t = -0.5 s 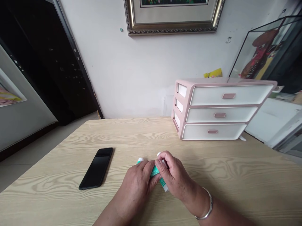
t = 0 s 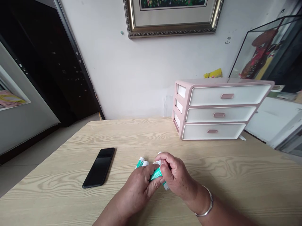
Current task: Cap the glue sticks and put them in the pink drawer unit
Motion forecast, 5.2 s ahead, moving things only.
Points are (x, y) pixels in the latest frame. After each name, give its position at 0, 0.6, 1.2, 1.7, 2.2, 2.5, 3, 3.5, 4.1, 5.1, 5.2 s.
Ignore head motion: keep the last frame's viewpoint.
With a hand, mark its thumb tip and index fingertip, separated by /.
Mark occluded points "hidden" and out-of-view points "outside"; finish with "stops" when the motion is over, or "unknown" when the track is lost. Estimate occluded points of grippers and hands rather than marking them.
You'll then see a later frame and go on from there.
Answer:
green and white glue stick: (157, 174) (155, 178) (122, 158) (121, 164) (118, 163) (111, 174) stops
green and white glue stick: (140, 163) (140, 163) (140, 163) (140, 163) (140, 163) (140, 163) (138, 165) (136, 165) (146, 164) (156, 187) (153, 201)
white glue stick cap: (163, 167) (163, 174) (176, 146) (178, 149) (178, 151) (178, 152) (175, 157) (176, 158) stops
white glue stick cap: hidden hidden hidden hidden hidden hidden hidden hidden hidden (161, 177) (165, 169)
left hand: (163, 180)/(165, 177) (160, 183)/(159, 189) (123, 160)/(121, 153) (120, 166)/(119, 165) (116, 164)/(116, 159) (133, 162)/(133, 161) (138, 166)/(138, 163) (136, 167)/(135, 158) (148, 167)/(142, 159) (161, 188)/(158, 202) (153, 191)/(157, 205)
right hand: (161, 162)/(155, 163) (171, 161)/(166, 164) (177, 143)/(176, 144) (176, 148)/(176, 150) (176, 151)/(176, 152) (178, 153)/(176, 151) (177, 158)/(172, 155) (175, 154)/(172, 152) (153, 167)/(152, 161) (159, 171)/(163, 177) (170, 158)/(172, 164)

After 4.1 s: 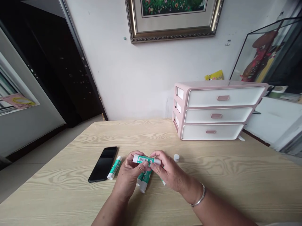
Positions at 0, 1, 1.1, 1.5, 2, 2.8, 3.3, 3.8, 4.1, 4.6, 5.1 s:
green and white glue stick: (145, 160) (152, 181) (149, 193) (127, 172) (128, 168) (123, 166) (120, 172) stops
green and white glue stick: (141, 178) (141, 178) (141, 178) (141, 178) (141, 178) (141, 178) (141, 178) (143, 168) (145, 163) (161, 172) (160, 192)
white glue stick cap: hidden (159, 171) (163, 164) (178, 145) (176, 146) (177, 149) hidden hidden hidden (177, 153) (177, 153)
white glue stick cap: hidden hidden hidden hidden hidden hidden hidden (146, 162) (147, 156) (161, 160) (174, 147)
left hand: (147, 163)/(142, 156) (158, 181)/(156, 194) (152, 183)/(155, 196) (132, 170)/(131, 164) (125, 172)/(127, 164) (122, 170)/(120, 172) (139, 170)/(139, 171) (143, 168)/(141, 169) (145, 165)/(144, 162) (160, 172)/(159, 166) (159, 184)/(160, 194)
right hand: (152, 163)/(151, 158) (158, 167)/(162, 172) (168, 155)/(170, 161) (174, 143)/(175, 146) (175, 147)/(175, 146) (177, 149)/(176, 148) (177, 150)/(176, 152) (168, 149)/(167, 149) (162, 151)/(161, 153) (159, 156)/(158, 160) (174, 150)/(169, 153)

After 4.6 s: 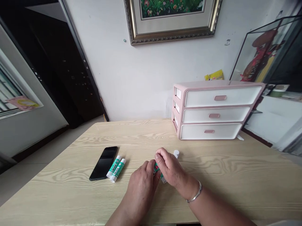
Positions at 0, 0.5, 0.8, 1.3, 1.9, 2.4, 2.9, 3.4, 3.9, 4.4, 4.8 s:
green and white glue stick: (156, 168) (151, 184) (129, 174) (127, 169) (126, 168) (125, 170) stops
green and white glue stick: (144, 175) (144, 175) (144, 175) (144, 175) (144, 175) (144, 170) (142, 165) (151, 171) (156, 185) (136, 174) (130, 169)
white glue stick cap: (159, 159) (171, 146) (177, 140) (184, 151) (181, 153) (181, 154) stops
white glue stick cap: hidden hidden hidden (140, 185) (140, 185) (138, 175) (136, 164) (158, 163) (175, 152) (186, 138) (183, 144)
left hand: (158, 171)/(158, 165) (156, 181)/(158, 192) (133, 172)/(133, 168) (128, 171)/(127, 166) (126, 171)/(128, 165) (145, 172)/(143, 172) (146, 163)/(143, 166) (156, 173)/(154, 167) (156, 181)/(160, 190) (134, 176)/(135, 170) (129, 172)/(129, 166)
right hand: (157, 155)/(156, 159) (171, 149)/(167, 152) (177, 138)/(175, 139) (185, 153)/(182, 150) (180, 154)/(177, 148) (175, 144)/(172, 143) (159, 154)/(157, 153) (155, 155)/(157, 162) (174, 145)/(169, 146) (183, 136)/(182, 137) (184, 146)/(183, 144)

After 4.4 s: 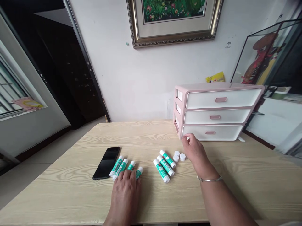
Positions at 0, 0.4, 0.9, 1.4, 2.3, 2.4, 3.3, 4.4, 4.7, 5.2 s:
green and white glue stick: (138, 174) (134, 167) (136, 170) (132, 172) stops
green and white glue stick: (161, 171) (161, 171) (161, 171) (161, 171) (155, 166) (156, 169) (147, 173) (138, 173) (140, 170) (136, 178)
green and white glue stick: (166, 165) (166, 165) (166, 165) (166, 165) (166, 165) (166, 165) (166, 165) (166, 165) (163, 166) (160, 164)
white glue stick cap: (187, 139) (184, 146) hidden hidden (181, 152) stops
white glue stick cap: hidden hidden hidden hidden (159, 159) (162, 160) (184, 139) (186, 156) (188, 158) (188, 158)
left hand: (136, 176)/(137, 171) (132, 172)/(131, 166) (136, 174)/(133, 167) (153, 178)/(155, 170) (154, 170)/(153, 168) (157, 170)/(156, 166) (147, 176)/(148, 172) (139, 177)/(138, 170) (145, 181)/(147, 178) (158, 186)/(162, 189)
right hand: (184, 138)/(183, 139) (185, 147)/(184, 145) (185, 150)/(182, 150) (179, 144)/(178, 144) (160, 152)/(160, 158) (159, 154)/(159, 161) (182, 137)/(179, 138) (184, 151)/(184, 150) (162, 160)/(165, 161) (159, 166)/(163, 167)

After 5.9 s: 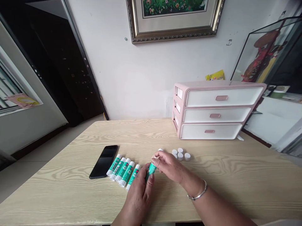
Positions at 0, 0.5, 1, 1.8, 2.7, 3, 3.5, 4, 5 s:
green and white glue stick: (151, 170) (154, 179) (154, 196) (140, 176) (139, 175) (139, 173) (139, 174) stops
green and white glue stick: (160, 150) (160, 150) (160, 150) (160, 150) (164, 154) (160, 158) (148, 170) (153, 179) (151, 184)
white glue stick cap: (155, 160) (158, 165) (166, 160) (189, 143) (192, 155) stops
white glue stick cap: hidden hidden hidden (161, 151) (160, 151) (157, 154) (155, 159) (157, 168) (177, 148)
left hand: (155, 175)/(155, 165) (159, 179)/(161, 185) (154, 192)/(162, 200) (137, 177)/(137, 172) (140, 179)/(140, 174) (146, 186)/(149, 183) (154, 174)/(152, 163) (159, 179)/(159, 179) unknown
right hand: (151, 159)/(153, 163) (154, 162)/(151, 160) (166, 149)/(160, 151) (188, 143)/(188, 145) (165, 154)/(166, 153) (164, 158)/(159, 155) (149, 171)/(147, 157) (154, 163)/(149, 164) (173, 142)/(166, 143)

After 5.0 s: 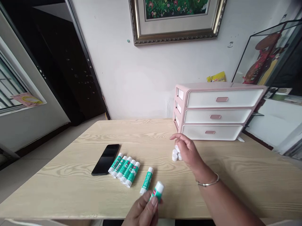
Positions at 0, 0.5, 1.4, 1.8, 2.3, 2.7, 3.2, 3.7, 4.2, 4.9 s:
green and white glue stick: (153, 180) (152, 183) (145, 178) (144, 178) (142, 181) (129, 207) stops
white glue stick cap: (177, 148) (174, 149) (203, 148) (189, 147) (187, 150) (185, 158) (185, 158) hidden hidden hidden
right hand: (174, 142)/(167, 143) (174, 142)/(169, 142) (199, 148)/(200, 147) (188, 147)/(188, 146) (184, 148)/(184, 149) (164, 160)/(161, 178) (170, 157)/(167, 197) (184, 152)/(175, 199) (179, 155)/(172, 204) (172, 167)/(168, 220)

